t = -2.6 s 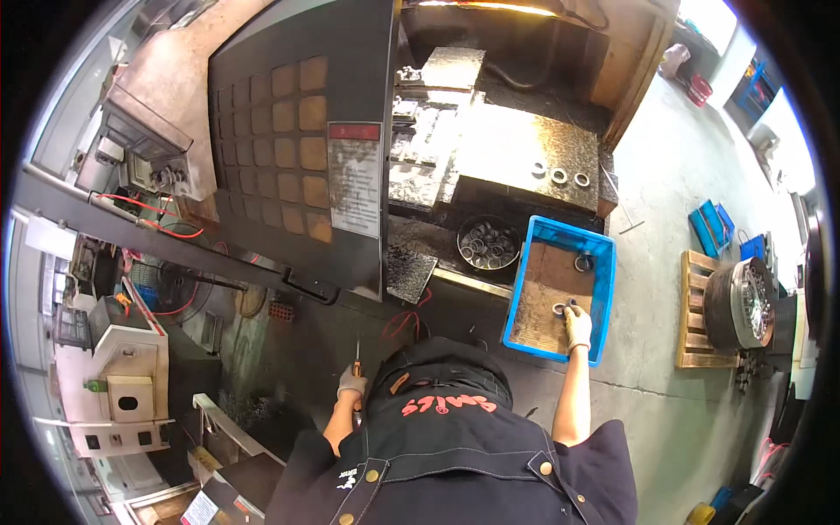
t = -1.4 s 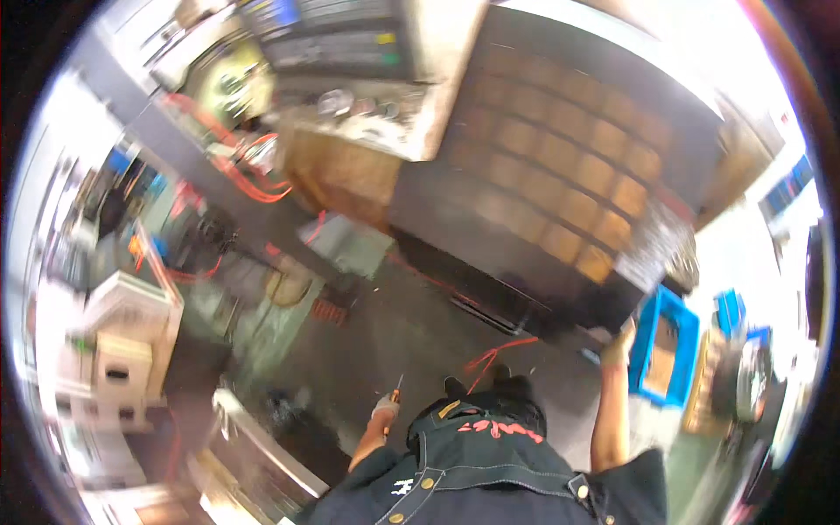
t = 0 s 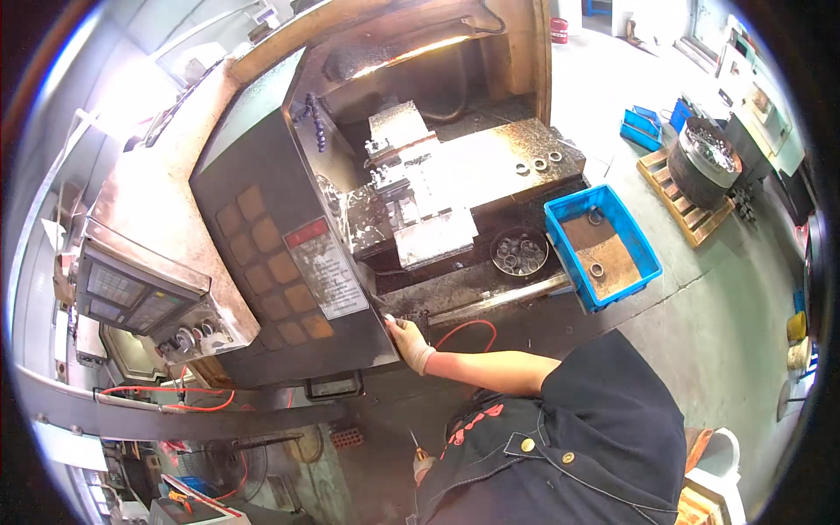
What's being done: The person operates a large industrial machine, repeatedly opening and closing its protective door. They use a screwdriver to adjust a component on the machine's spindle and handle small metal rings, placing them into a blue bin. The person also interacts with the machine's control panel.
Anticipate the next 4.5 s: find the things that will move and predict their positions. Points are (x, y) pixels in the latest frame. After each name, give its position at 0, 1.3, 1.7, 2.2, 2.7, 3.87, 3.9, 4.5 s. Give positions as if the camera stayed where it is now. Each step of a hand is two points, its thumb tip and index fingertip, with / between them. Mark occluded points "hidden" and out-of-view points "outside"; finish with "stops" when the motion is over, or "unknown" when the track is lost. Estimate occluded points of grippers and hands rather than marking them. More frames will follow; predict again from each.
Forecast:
orange-handled screwdriver: (419, 449) (384, 338) (350, 274) (349, 274) (349, 265) (355, 283) (356, 282) (356, 293)
dark sliding lathe door with brown grid window: (282, 243) (225, 194) stops
small metal ring: hidden (386, 253) (353, 190) (348, 191) (357, 187) (355, 199) (355, 198) (365, 224)
left hand: (434, 459)/(421, 451) (402, 349)/(395, 347) (364, 282)/(357, 287) (360, 280)/(355, 287) (359, 275)/(353, 281) (370, 290)/(363, 291) (369, 290)/(363, 292) (373, 298)/(366, 300)
right hand: (384, 319)/(380, 328) (379, 266)/(378, 262) (341, 197)/(348, 189) (339, 201)/(346, 191) (349, 193)/(351, 189) (346, 202)/(352, 198) (346, 202)/(352, 198) (349, 228)/(354, 229)

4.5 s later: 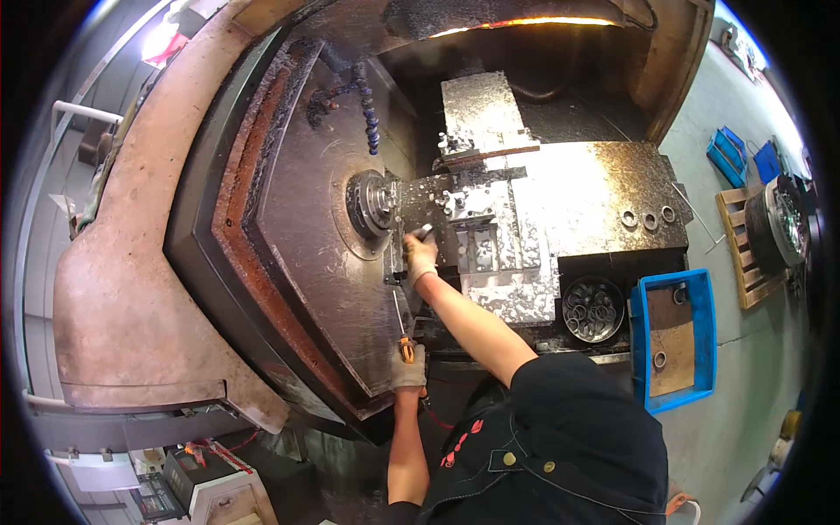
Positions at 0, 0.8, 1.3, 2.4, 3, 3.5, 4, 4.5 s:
orange-handled screwdriver: (403, 332) (385, 264) (389, 256) (395, 282) (398, 286) (394, 260) (384, 242) (401, 251)
small metal ring: (424, 231) (417, 209) (410, 206) (393, 191) (394, 194) (412, 197) (408, 203) (406, 203)
left hand: (422, 345)/(413, 341) (398, 285)/(389, 286) (397, 277)/(386, 278) (411, 295)/(399, 298) (409, 305)/(402, 304) (406, 280)/(397, 282) (390, 261)/(378, 263) (407, 273)/(400, 271)
right hand: (403, 235)/(410, 234) (407, 209)/(410, 208) (406, 199)/(401, 202) (390, 201)/(393, 186) (390, 202)/(395, 186) (403, 196)/(399, 200) (403, 203)/(401, 204) (404, 203)/(400, 204)

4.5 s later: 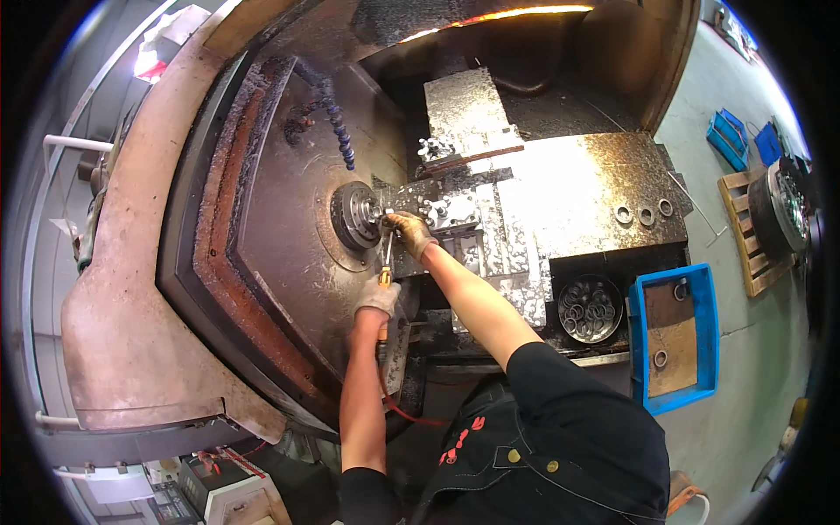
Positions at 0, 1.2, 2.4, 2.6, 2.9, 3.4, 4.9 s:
orange-handled screwdriver: (387, 264) (388, 276) (256, 439) (255, 443) (251, 441) (283, 475) (372, 429)
small metal ring: (390, 215) (377, 209) (381, 203) (372, 208) (378, 209) (373, 209) hidden
left hand: (394, 286)/(388, 283) (397, 295)/(388, 295) (265, 443)/(252, 435) (271, 441)/(248, 424) (261, 441)/(245, 429) (322, 470)/(294, 457) (380, 443)/(367, 429)
right hand: (389, 215)/(385, 215) (380, 214)/(380, 211) (385, 201)/(389, 197) (380, 213)/(382, 200) (383, 210)/(384, 198) (390, 262)/(388, 250) (415, 403)/(410, 391)

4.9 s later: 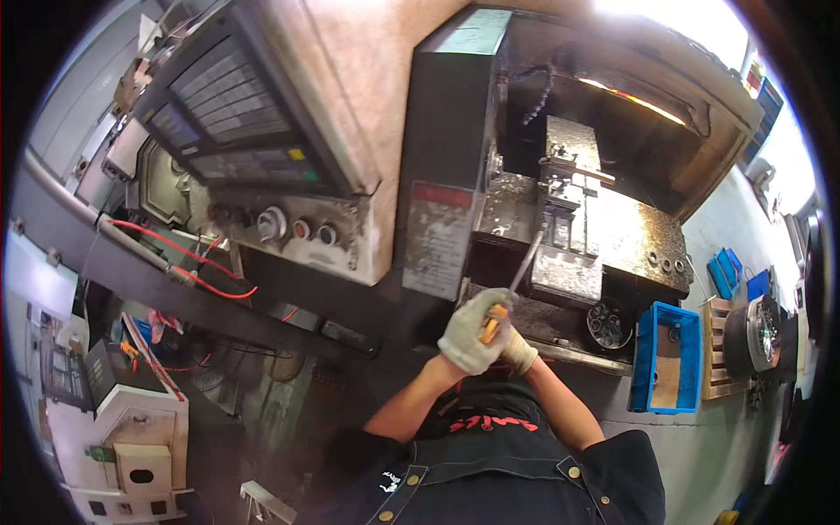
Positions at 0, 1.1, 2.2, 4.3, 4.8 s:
orange-handled screwdriver: (508, 297) (392, 333) (576, 501) outside (545, 472)
dark sliding lathe door with brown grid window: (446, 177) (512, 217) (629, 292) hidden hidden
left hand: (503, 320)/(507, 293) (412, 357)/(400, 323) (566, 493)/(574, 494) (493, 518)/(497, 519) (543, 469)/(548, 467)
right hand: (475, 335)/(470, 324) (510, 379)/(507, 354) (607, 524)/(608, 520) outside outside

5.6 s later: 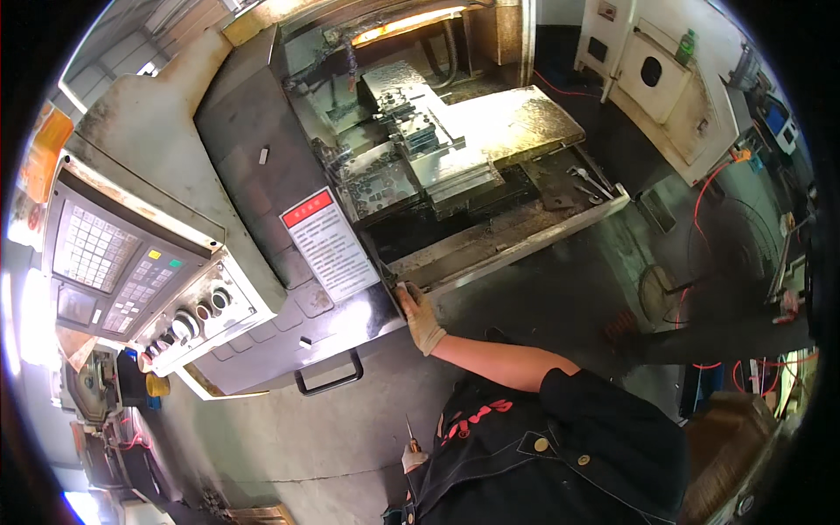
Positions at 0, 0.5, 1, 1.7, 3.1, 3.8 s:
orange-handled screwdriver: (412, 440) (428, 303) (422, 281) (428, 303) (426, 294) (436, 305)
gray sliding lathe door with grid window: (289, 217) (239, 198) stops
small metal ring: (409, 291) (456, 246) (416, 116) hidden hidden hidden
small metal ring: hidden (346, 152) (346, 152) (346, 152) (363, 147) (370, 173)
left hand: (420, 450)/(415, 446) (439, 321)/(424, 312) (431, 295)/(418, 288) (441, 312)/(432, 312) (437, 307)/(427, 303) (447, 316)/(437, 316)
right hand: (400, 293)/(399, 285) (453, 240)/(442, 245) (414, 124)/(417, 116) (401, 128)/(386, 134) (376, 147)/(368, 145) (378, 176)/(370, 170)

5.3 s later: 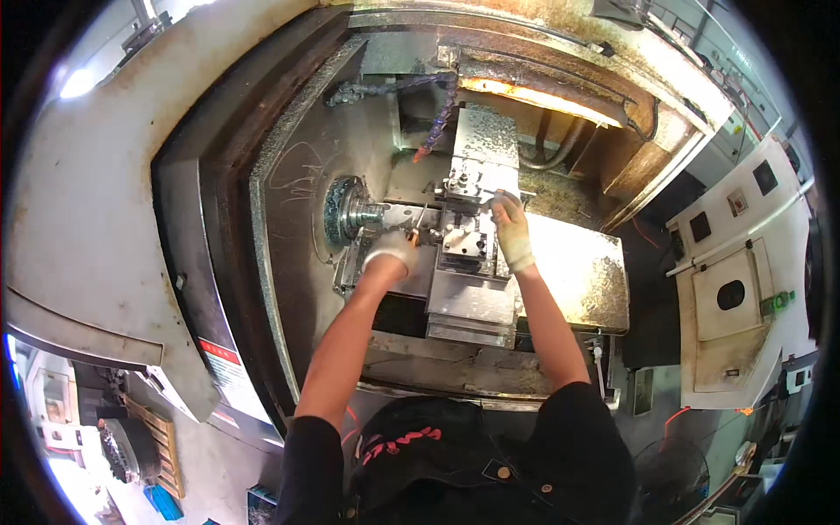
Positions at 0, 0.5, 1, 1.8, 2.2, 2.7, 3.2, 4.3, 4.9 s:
orange-handled screwdriver: (417, 227) (419, 210) (363, 285) (372, 299) (361, 303) (379, 287) (354, 334) (175, 416) (165, 413)
small metal ring: (500, 201) (509, 236) (405, 201) (395, 218) (395, 225) (388, 215) (383, 211) (386, 212) (379, 214)
left hand: (405, 252)/(397, 247) (413, 231)/(407, 229) (371, 307)/(356, 294) (365, 321)/(359, 316) (364, 327)/(355, 316) (372, 311)/(364, 301) (361, 354)/(350, 335) (180, 427)/(163, 400) (176, 430)/(149, 387)
right hand: (486, 204)/(488, 197) (526, 235)/(515, 234) (392, 197)/(399, 197) (387, 220)/(388, 219) (387, 225)/(389, 222) (384, 216)/(389, 207) (376, 222)/(384, 206) (377, 223)/(388, 202) (371, 225)/(381, 204)

